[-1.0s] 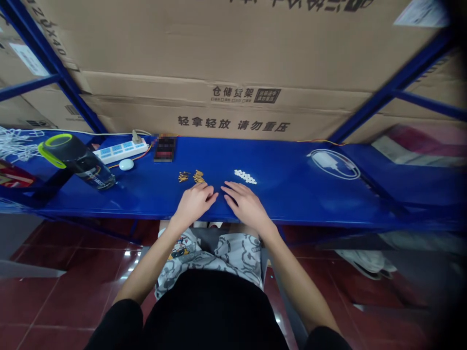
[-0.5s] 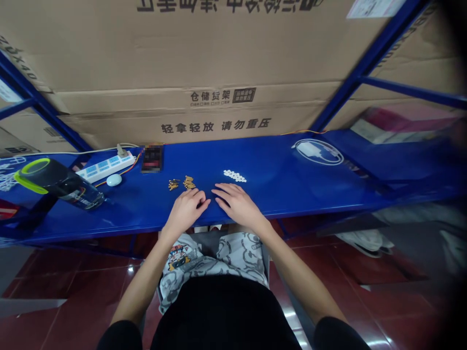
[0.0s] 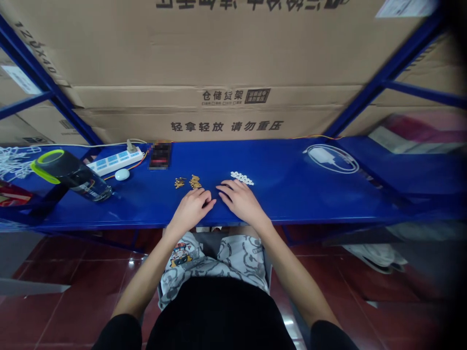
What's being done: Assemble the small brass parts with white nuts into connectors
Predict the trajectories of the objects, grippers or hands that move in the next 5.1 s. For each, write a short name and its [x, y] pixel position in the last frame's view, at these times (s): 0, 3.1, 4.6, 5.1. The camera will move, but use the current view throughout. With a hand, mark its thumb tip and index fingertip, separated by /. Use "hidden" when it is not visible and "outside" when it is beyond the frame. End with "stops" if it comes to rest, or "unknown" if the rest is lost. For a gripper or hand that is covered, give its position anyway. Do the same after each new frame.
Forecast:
right hand: [221, 192]/[217, 187] [221, 235]/[208, 237] [226, 194]/[224, 196] [226, 193]/[222, 190]

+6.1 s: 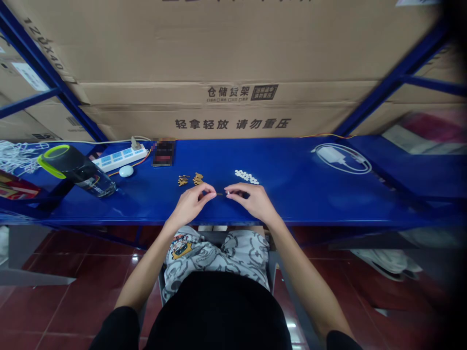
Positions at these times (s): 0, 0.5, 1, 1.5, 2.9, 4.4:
white plastic nut: [227, 193] [223, 197] [221, 197] [221, 196] [221, 199] [216, 197]
left hand: [215, 194]/[215, 195] [218, 196]/[217, 197] [218, 195]/[218, 197] [220, 199]/[219, 203] [221, 199]/[217, 202] [211, 192]/[205, 198]

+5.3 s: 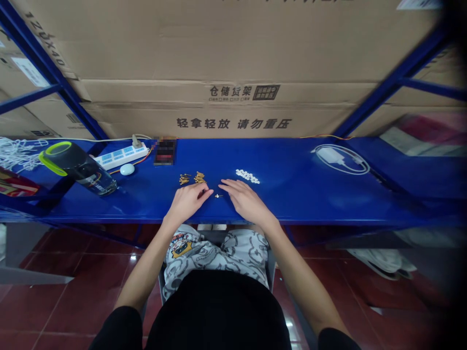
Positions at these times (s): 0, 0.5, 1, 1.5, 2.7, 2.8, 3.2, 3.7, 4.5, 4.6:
small brass pin: hidden hidden hidden hidden [199, 184] [200, 184] [209, 190] [218, 192] stops
white plastic nut: hidden hidden hidden hidden [253, 179] [243, 182] [230, 186] [223, 192] stops
left hand: [212, 191]/[206, 196] [212, 191]/[206, 196] [213, 194]/[214, 193] [212, 193]/[213, 193] [198, 185]/[200, 185] [200, 185]/[201, 186] [207, 189]/[208, 189] [216, 191]/[216, 193] stops
right hand: [232, 194]/[217, 187] [232, 194]/[218, 186] [231, 194]/[218, 187] [232, 191]/[221, 185] [255, 179]/[253, 180] [246, 181]/[244, 182] [231, 186]/[228, 185] [225, 193]/[223, 193] stops

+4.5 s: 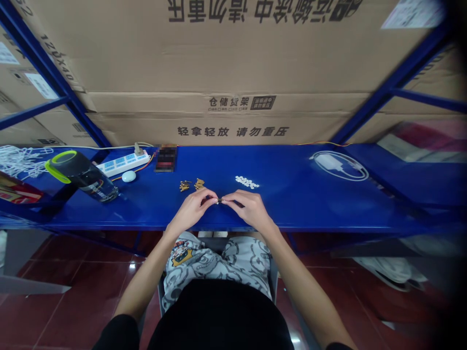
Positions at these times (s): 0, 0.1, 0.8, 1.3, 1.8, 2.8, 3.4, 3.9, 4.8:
right hand: [226, 201]/[222, 202] [225, 201]/[221, 202] [224, 204]/[219, 204] [225, 201]/[219, 202] [227, 195]/[221, 195] [225, 197]/[221, 198] [224, 198]/[221, 200] [224, 197]/[222, 199] [233, 198]/[222, 192]

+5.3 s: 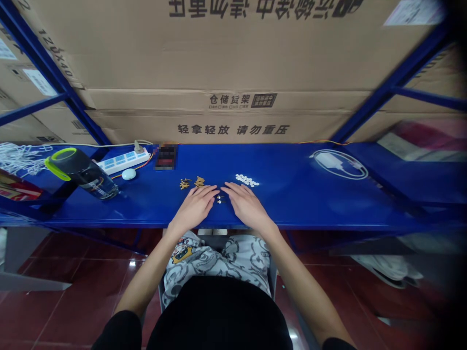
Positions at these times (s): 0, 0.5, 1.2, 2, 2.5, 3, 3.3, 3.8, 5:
small brass pin: hidden hidden hidden hidden hidden [201, 186] [201, 187] [204, 188] [210, 192]
left hand: [214, 199]/[221, 192] [213, 198]/[221, 193] [213, 199]/[220, 194] [213, 197]/[219, 195] [202, 188]/[205, 185] [197, 188]/[199, 186] [196, 188]/[196, 188] [200, 188]/[201, 189] [206, 191]/[206, 193]
right hand: [233, 197]/[221, 189] [232, 197]/[221, 189] [231, 197]/[223, 189] [254, 180]/[251, 177] [253, 183]/[252, 180] [256, 183]/[255, 181] [257, 182]/[255, 182] [231, 196]/[223, 193] [228, 195]/[224, 198]

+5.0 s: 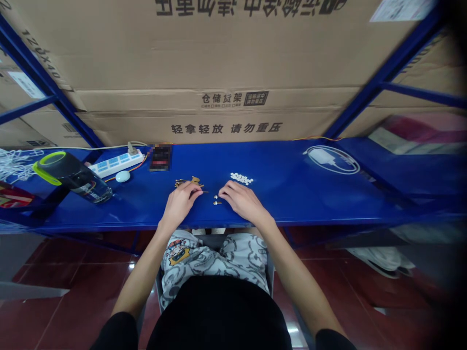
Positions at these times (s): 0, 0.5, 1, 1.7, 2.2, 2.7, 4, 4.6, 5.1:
small brass pin: [205, 192] [208, 194] [212, 195] [213, 196] [214, 199] [214, 197] [214, 195] [214, 200] [218, 190]
white plastic nut: hidden hidden [256, 180] [218, 198] [217, 200] [217, 197] [216, 195] [215, 201] [216, 190]
left hand: [201, 191]/[201, 193] [205, 192]/[205, 193] [209, 195]/[208, 195] [210, 196]/[210, 195] [212, 199]/[211, 197] [211, 198]/[212, 195] [211, 197]/[212, 196] [211, 201]/[212, 201] [209, 196]/[211, 193]
right hand: [223, 194]/[220, 197] [250, 181]/[242, 177] [257, 179]/[254, 182] [215, 199]/[218, 198] [214, 202]/[217, 202] [215, 202]/[216, 200] [218, 197]/[215, 195] [217, 201]/[212, 201] [221, 191]/[218, 192]

